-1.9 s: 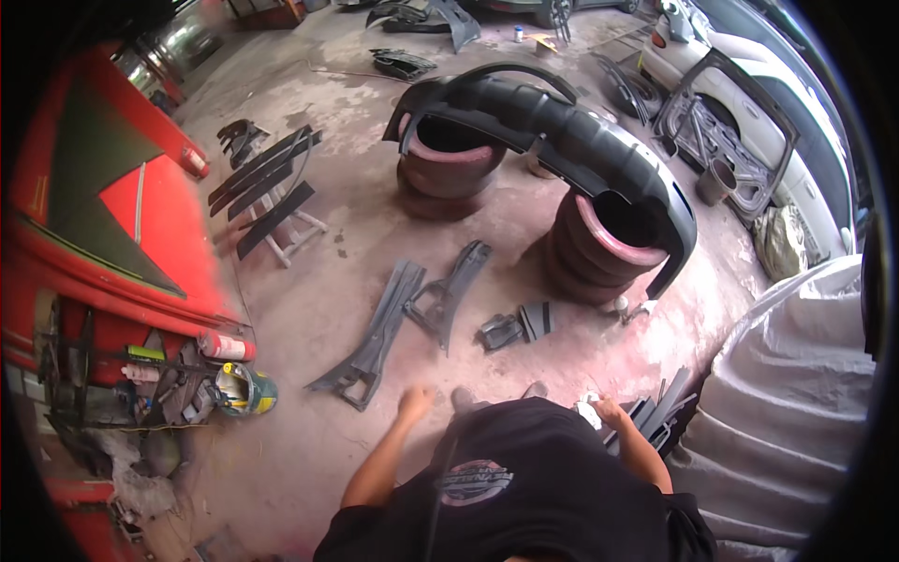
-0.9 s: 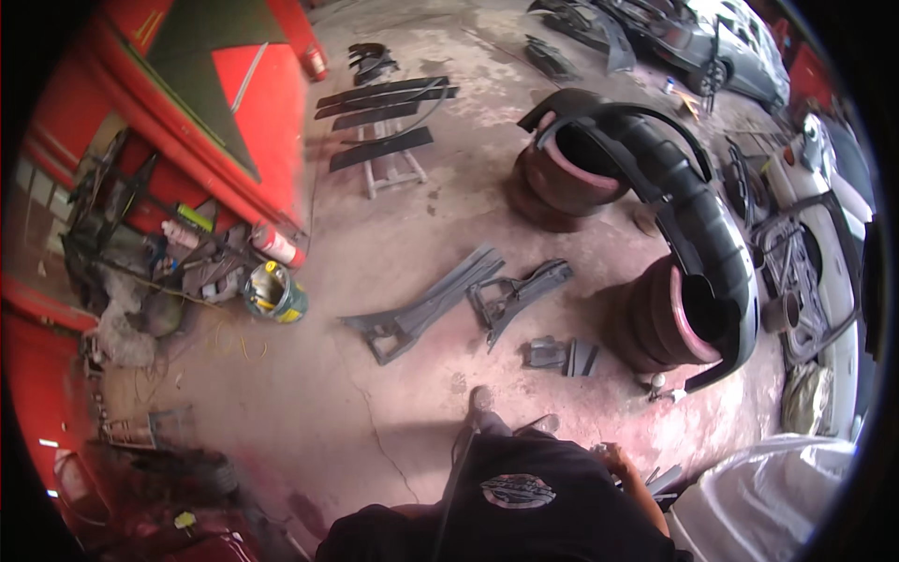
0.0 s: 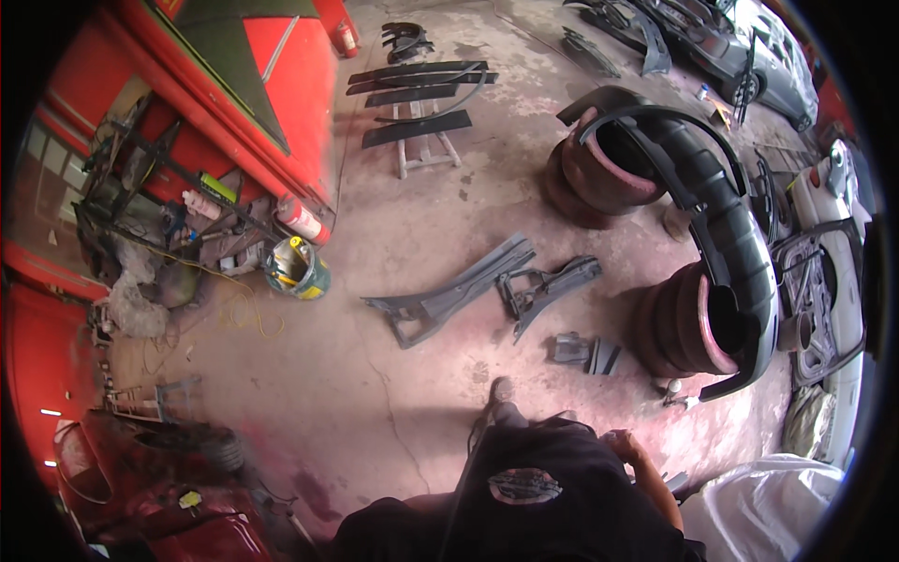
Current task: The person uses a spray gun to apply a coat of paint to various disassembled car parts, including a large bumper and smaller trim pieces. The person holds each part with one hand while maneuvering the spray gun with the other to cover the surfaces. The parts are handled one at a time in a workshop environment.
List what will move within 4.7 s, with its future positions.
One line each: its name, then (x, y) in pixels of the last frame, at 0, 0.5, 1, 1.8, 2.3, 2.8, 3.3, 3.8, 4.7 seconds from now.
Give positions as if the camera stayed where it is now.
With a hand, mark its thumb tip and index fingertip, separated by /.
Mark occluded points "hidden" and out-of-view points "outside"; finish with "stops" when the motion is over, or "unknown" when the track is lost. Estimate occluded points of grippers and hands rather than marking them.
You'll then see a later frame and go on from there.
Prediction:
white cloth rag: (617, 444) (622, 442) (627, 440) (642, 447) (647, 435) (631, 444) (709, 395) (710, 387) (734, 390)
left hand: (461, 460)/(462, 462) (461, 349)/(467, 352) outside (536, 418)/(532, 416) (510, 421)/(505, 418) (522, 386)/(519, 380) (612, 368)/(606, 370) (651, 373)/(652, 370) (674, 398)/(660, 376)
right hand: (600, 439)/(600, 442) (601, 434)/(598, 430) (617, 442)/(610, 438) (636, 442)/(627, 434) (624, 438)/(622, 426) (614, 442)/(609, 440) (650, 384)/(641, 375) (649, 394)/(655, 368) (695, 390)/(686, 386)

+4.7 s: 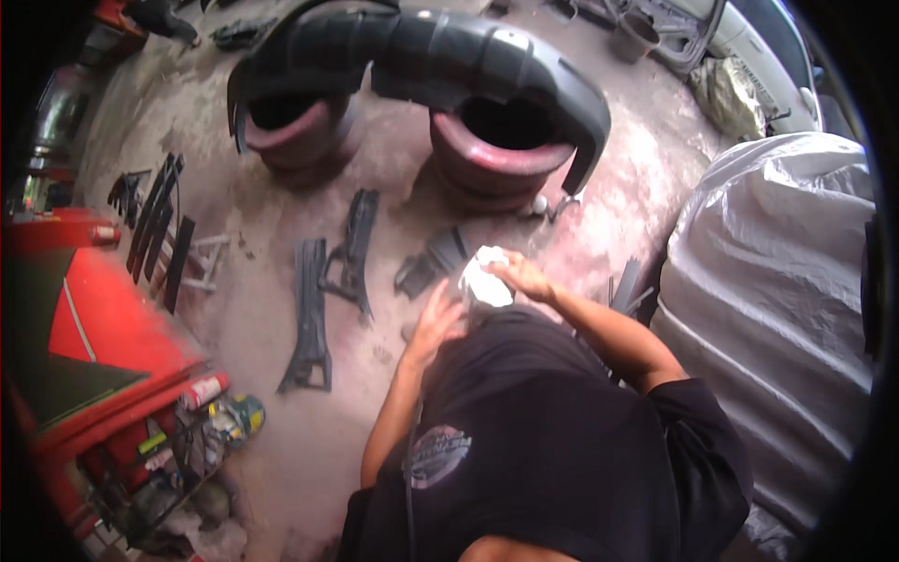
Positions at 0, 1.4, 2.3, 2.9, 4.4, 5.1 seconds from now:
white cloth rag: (486, 281) (512, 336) (567, 291) stops
left hand: (459, 308)/(445, 283) (446, 318)/(454, 317) (398, 339)/(401, 341) (422, 341)/(431, 329) (487, 355)/(490, 357) (438, 258)/(420, 249)
right hand: (490, 268)/(481, 268) (511, 348)/(514, 322) (461, 336)/(416, 328) (512, 345)/(510, 338) (554, 334)/(545, 333) (581, 211)/(579, 201)

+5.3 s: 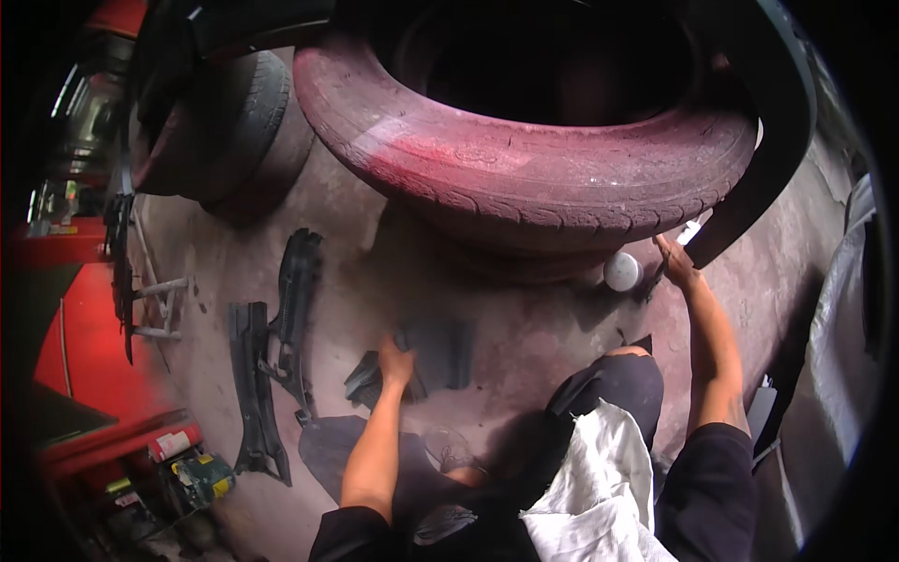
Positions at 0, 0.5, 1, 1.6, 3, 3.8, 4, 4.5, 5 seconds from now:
metal paint spray gun with cup: (649, 274) (670, 307) (716, 343) (737, 410) (658, 443) outside (534, 472) (698, 506) hidden
smooth gray plastic trim panel: (437, 354) (360, 157) (373, 85) (378, 107) (391, 132) (383, 129) stops
dark vented plastic trim piece: (365, 379) (365, 379) (365, 379) (365, 379) (365, 379) (365, 379) (365, 379) (409, 387) (732, 505)
left hand: (413, 349)/(394, 332) (261, 138)/(237, 107) (318, 77)/(298, 56) (322, 98)/(291, 68) (314, 113)/(278, 85) (598, 540)/(536, 465) (496, 428)/(473, 361) (387, 361)/(386, 357) (577, 388)/(552, 296)
right hand: (661, 253)/(656, 244) (694, 306)/(693, 306) (728, 354)/(727, 343) (738, 403)/(747, 389) (686, 425)/(693, 405) (597, 509)/(597, 472) (594, 489)/(596, 446) (681, 510)/(698, 451) unknown

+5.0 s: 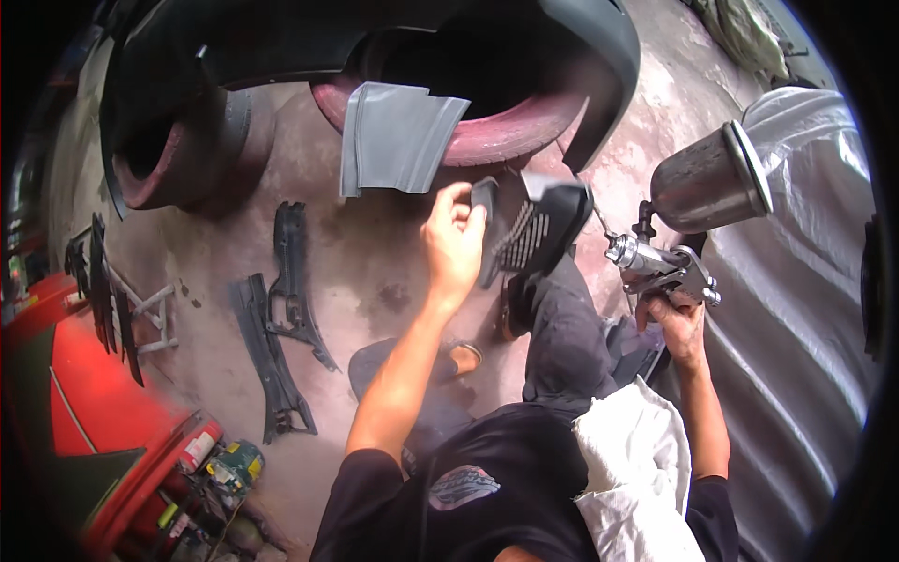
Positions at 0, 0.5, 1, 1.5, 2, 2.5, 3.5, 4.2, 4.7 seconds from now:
metal paint spray gun with cup: (671, 239) (713, 294) (701, 319) (697, 311) (693, 312) (691, 308) (685, 310) stops
dark vented plastic trim piece: (537, 225) (515, 143) (501, 148) (501, 146) (500, 146) (506, 142) (497, 135) (498, 138) (503, 144)
left hand: (482, 211)/(467, 189) (472, 151)/(454, 144) (447, 158)/(443, 146) (449, 159)/(448, 150) (444, 154)/(444, 148) (485, 150)/(457, 146) (474, 143)/(449, 142) (473, 157)/(453, 139) (470, 173)/(454, 144)
right hand: (652, 300)/(646, 266) (694, 353)/(677, 332) (690, 376)/(676, 343) (688, 368)/(671, 342) (686, 369)/(669, 343) (685, 364)/(668, 340) (677, 364)/(670, 333) stops

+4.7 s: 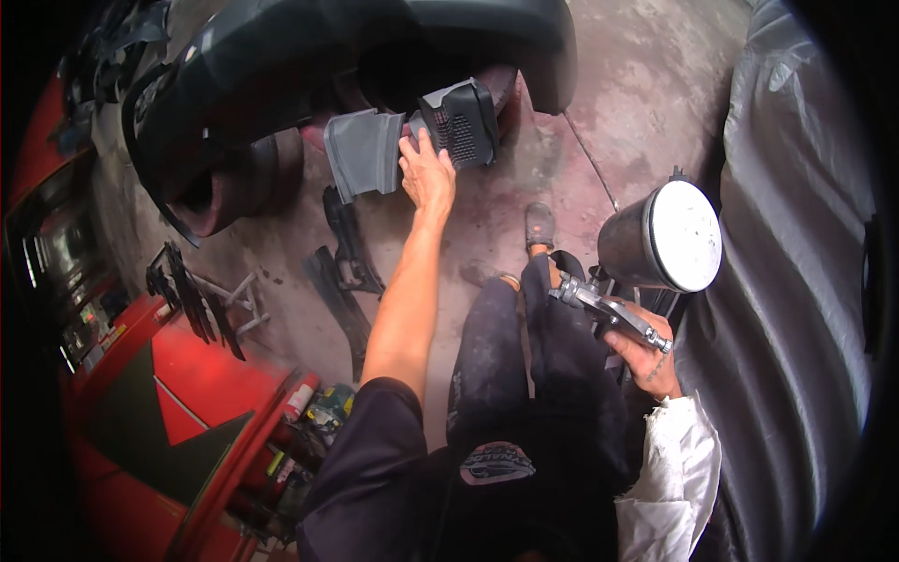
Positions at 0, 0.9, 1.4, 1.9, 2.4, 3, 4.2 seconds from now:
metal paint spray gun with cup: (629, 281) (621, 278) (650, 263) (655, 224) (689, 149) (727, 54) (752, 39)
dark vented plastic trim piece: (458, 124) (480, 116) (463, 100) (416, 66) outside outside outside
left hand: (443, 152)/(422, 131) (469, 129)/(444, 110) (449, 112)/(420, 97) (398, 88)/(366, 80) outside outside/(417, 19) unknown
right hand: (605, 338)/(606, 305) (600, 338)/(601, 308) (626, 323)/(630, 289) (627, 297)/(626, 267) (671, 231)/(668, 208) (750, 125)/(735, 85) (743, 135)/(729, 84)

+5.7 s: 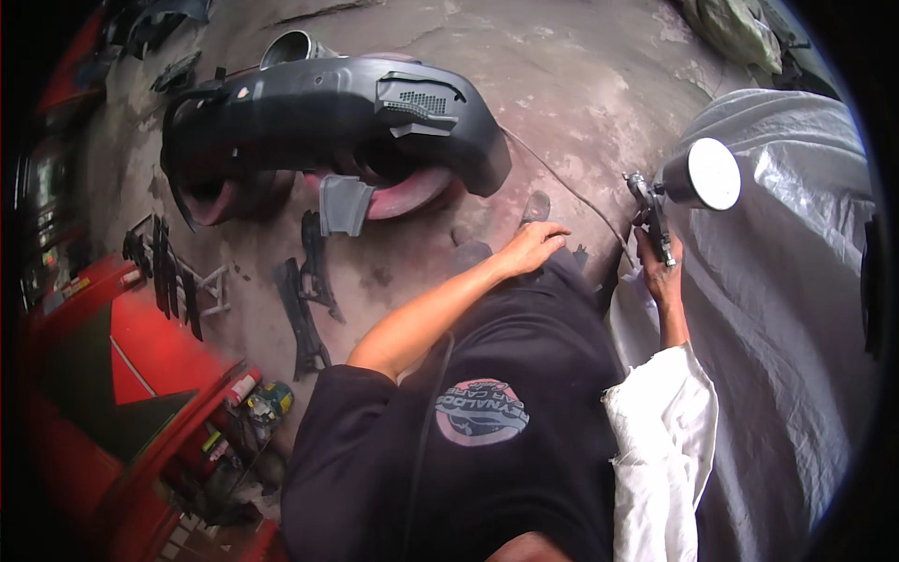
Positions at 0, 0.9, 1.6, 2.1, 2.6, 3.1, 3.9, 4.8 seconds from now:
metal paint spray gun with cup: (666, 200) (513, 151) (460, 168) (428, 178) (476, 194) (502, 145) (567, 141) (536, 44)
left hand: (561, 241)/(567, 231) (527, 241)/(533, 239) (426, 183)/(429, 186) (420, 254)/(436, 252) (444, 272)/(458, 273) (443, 255)/(459, 251) (434, 243)/(446, 235) (530, 267)/(531, 259)
right hand: (638, 233)/(643, 217) (497, 196)/(505, 190) (432, 206)/(443, 195) (404, 214)/(416, 213) (444, 222)/(452, 221) (468, 169)/(477, 172) (538, 162)/(542, 175) (578, 43)/(557, 40)

